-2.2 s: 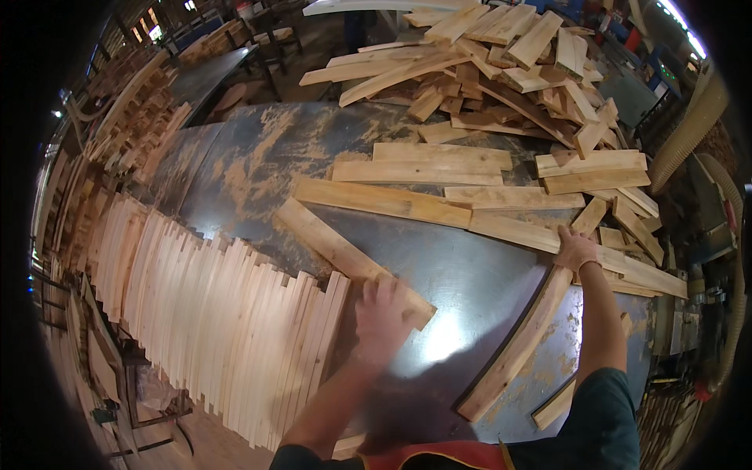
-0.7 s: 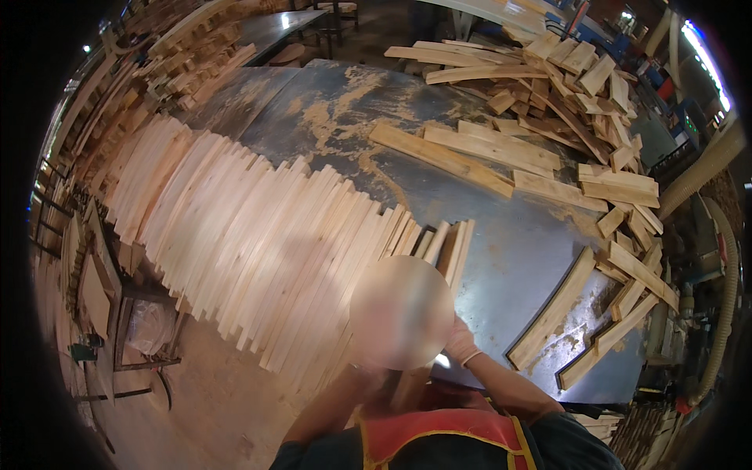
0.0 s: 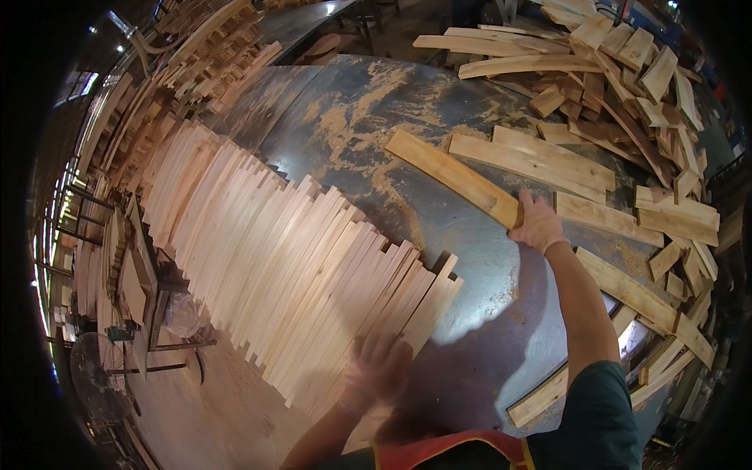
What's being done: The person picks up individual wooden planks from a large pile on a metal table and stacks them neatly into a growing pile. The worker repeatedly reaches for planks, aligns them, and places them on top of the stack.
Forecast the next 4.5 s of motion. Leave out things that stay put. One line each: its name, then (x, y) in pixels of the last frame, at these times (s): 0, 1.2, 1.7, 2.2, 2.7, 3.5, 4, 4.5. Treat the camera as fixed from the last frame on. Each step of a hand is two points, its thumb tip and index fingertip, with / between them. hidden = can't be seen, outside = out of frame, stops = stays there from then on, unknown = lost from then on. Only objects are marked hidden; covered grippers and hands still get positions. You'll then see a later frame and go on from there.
pale wooden plank: (394, 317) (373, 342) hidden hidden hidden hidden hidden hidden
pale wooden plank: (414, 335) (397, 356) (397, 356) hidden hidden hidden hidden hidden
yellowish wooden plank: (456, 179) (283, 255) (272, 284) stops
pair of wooden planks: (626, 290) (605, 277) (518, 321) (432, 346) (429, 332) stops
pair of wooden planks: hidden hidden hidden (594, 338) (594, 338) (594, 338) (594, 338) (569, 285)
left hand: (403, 371)/(402, 347) (277, 287)/(257, 262) (310, 410)/(296, 397) (325, 416)/(338, 417) (346, 442)/(341, 411) (316, 344)/(314, 333) (396, 378)/(395, 349) (399, 377)/(404, 363)
right hand: (512, 236)/(524, 196) (619, 302)/(629, 264) (517, 320)/(523, 301) (443, 371)/(452, 357) (387, 333)/(392, 321) (450, 357)/(468, 323) (516, 308)/(532, 273) (595, 305)/(609, 262)

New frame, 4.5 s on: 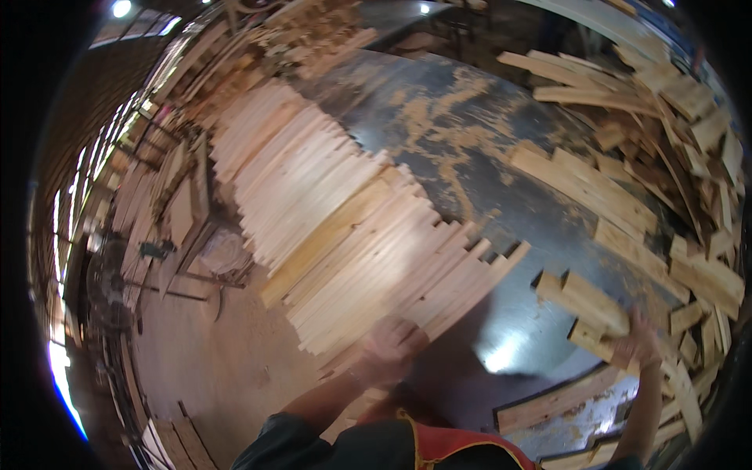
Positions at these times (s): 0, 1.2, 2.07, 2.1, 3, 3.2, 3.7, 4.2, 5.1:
pair of wooden planks: (591, 308) (419, 350) hidden hidden hidden hidden hidden hidden hidden
bundle of wooden planks: hidden (413, 307) (464, 309) (468, 305) (459, 314) (436, 314) (461, 297) (451, 144) (421, 85)
pale wooden plank: hidden hidden hidden hidden (617, 310) (617, 310) (617, 310) (617, 310) (568, 251)
left hand: (414, 350)/(423, 337) (315, 331)/(325, 339) (426, 303)/(410, 263) (428, 301)/(412, 256) (388, 294)/(404, 274) (369, 300)/(376, 287) (384, 333)/(390, 294) (394, 150)/(406, 156) (388, 144)/(393, 125)
right hand: (611, 340)/(634, 303) (455, 342)/(474, 334) (519, 325)/(529, 313) (527, 325)/(537, 310) (487, 379)/(503, 359) (473, 375)/(489, 352) (479, 343)/(494, 331) (488, 140)/(504, 147) (558, 258)/(575, 228)

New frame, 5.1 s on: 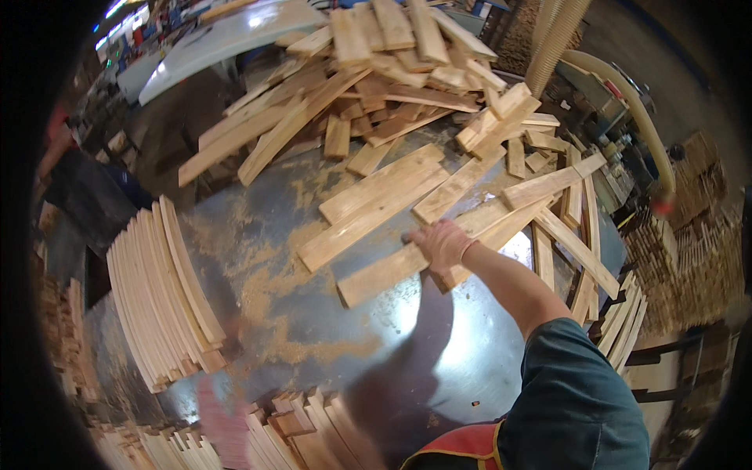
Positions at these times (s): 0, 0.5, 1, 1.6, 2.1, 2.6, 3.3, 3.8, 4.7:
pale wooden plank: (417, 255) (425, 315) (394, 431) hidden hidden hidden hidden hidden hidden
pair of wooden planks: (493, 241) (498, 253) (451, 295) (416, 401) (384, 439) (384, 439) (402, 419) hidden hidden
left hand: (229, 398)/(204, 377) (442, 368)/(436, 356) outside/(400, 464) outside outside outside outside outside outside/(342, 469)
right hand: (427, 272)/(405, 239) (453, 275)/(441, 239) (507, 300)/(482, 263) (420, 410)/(412, 389) (422, 427)/(404, 403) (513, 270)/(530, 244) (421, 453)/(424, 423) (423, 463)/(431, 431) (392, 420)/(393, 375)

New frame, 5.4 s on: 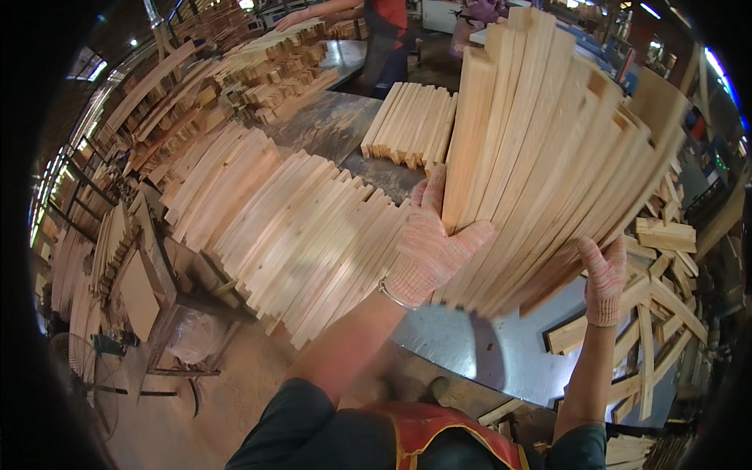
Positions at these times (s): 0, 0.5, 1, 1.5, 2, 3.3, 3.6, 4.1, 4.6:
bundle of wooden planks: (546, 170) (450, 317) (420, 312) (434, 306) (441, 295) (426, 110) stops
tan wooden planks: hidden (568, 300) (568, 300) (568, 300) (568, 300) (568, 300) (566, 290) (482, 244) (344, 255)
left hand: (490, 231)/(441, 169) (365, 294)/(380, 279) (292, 325)/(265, 317) (342, 370)/(342, 361) (386, 339)/(374, 301) (364, 127)/(356, 121) (396, 175)/(394, 152) (483, 271)/(469, 264) (334, 284)/(329, 253)
right hand: (580, 243)/(591, 218) (485, 360)/(490, 338) (458, 353)/(460, 333) (502, 320)/(506, 308) (506, 304)/(504, 305) (482, 179)/(485, 185) (556, 320)/(585, 302) (503, 277)/(495, 271) (510, 393)/(517, 368)

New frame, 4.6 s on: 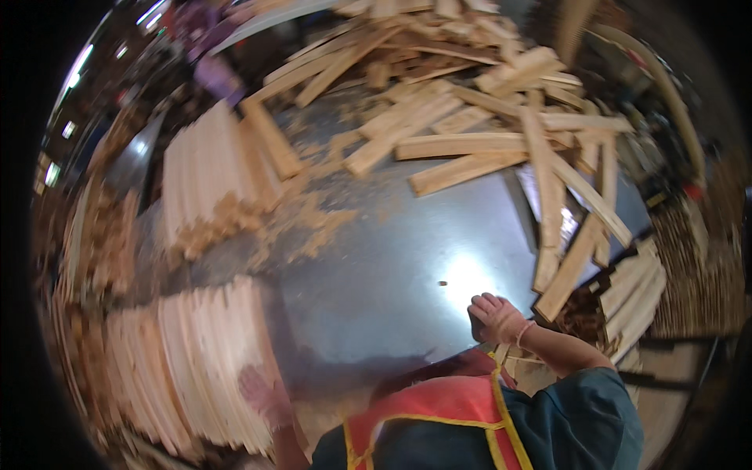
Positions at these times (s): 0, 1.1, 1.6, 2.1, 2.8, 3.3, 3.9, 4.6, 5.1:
small bunch of wooden planks: (464, 147) (464, 147) (424, 201) (385, 263) (439, 225) (349, 256) (270, 333) (274, 343) (274, 343)
pair of wooden planks: hidden hidden hidden hidden hidden hidden (463, 143) (445, 167) (404, 243)
left hand: (277, 381)/(249, 366) (381, 405)/(366, 400) (414, 354)/(401, 339) (413, 324)/(393, 313) (267, 362)/(249, 351) (383, 314)/(359, 310) (295, 369)/(265, 357) (423, 320)/(404, 301) (414, 279)/(390, 271)
right hand: (484, 334)/(471, 309) (470, 140)/(477, 116) (479, 221)/(472, 186) (434, 290)/(427, 255) (470, 238)/(460, 205) (375, 300)/(370, 269) (475, 214)/(479, 193) (487, 189)/(465, 160) (400, 274)/(404, 257)

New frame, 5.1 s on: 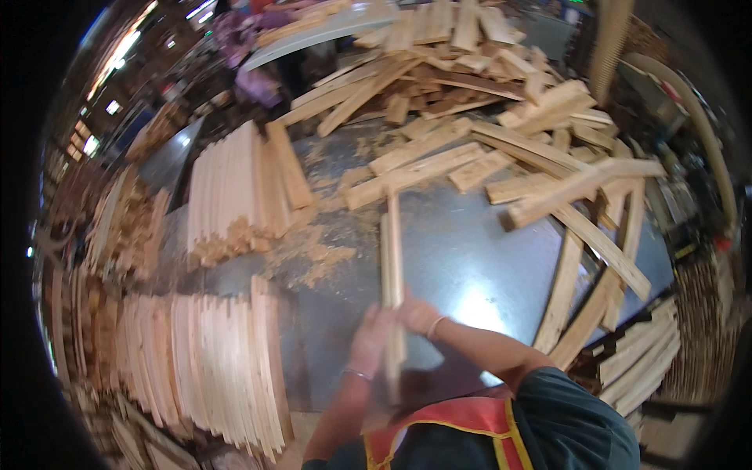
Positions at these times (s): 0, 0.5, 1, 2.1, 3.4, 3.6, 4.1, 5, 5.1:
pair of wooden planks: (394, 288) (300, 332) hidden hidden hidden hidden hidden hidden hidden
pale wooden plank: (564, 196) (564, 196) (524, 185) (347, 328) (285, 364) (285, 364) (285, 364) hidden hidden
pale wooden plank: (602, 249) (602, 249) (595, 245) (402, 310) (300, 365) (300, 365) (300, 365) hidden hidden
tan wooden plank: hidden hidden hidden (471, 234) (471, 234) (471, 234) (453, 228) (307, 333) (312, 323)
tan wooden plank: hidden hidden hidden hidden (528, 212) (528, 241) (562, 167) hidden hidden
left hand: (397, 323)/(380, 311) (297, 370)/(278, 358) (418, 280)/(407, 236) (371, 356)/(369, 343) (374, 362)/(355, 346) (377, 358)/(359, 341) (382, 365)/(361, 343) (306, 377)/(296, 368) (333, 364)/(322, 352)
right hand: (388, 316)/(399, 298) (485, 297)/(490, 282) (586, 252)/(594, 230) (399, 294)/(401, 277) (529, 226)/(529, 212) (530, 250)/(539, 244) (466, 259)/(468, 214) (524, 163)/(537, 148) (542, 169)/(559, 153)

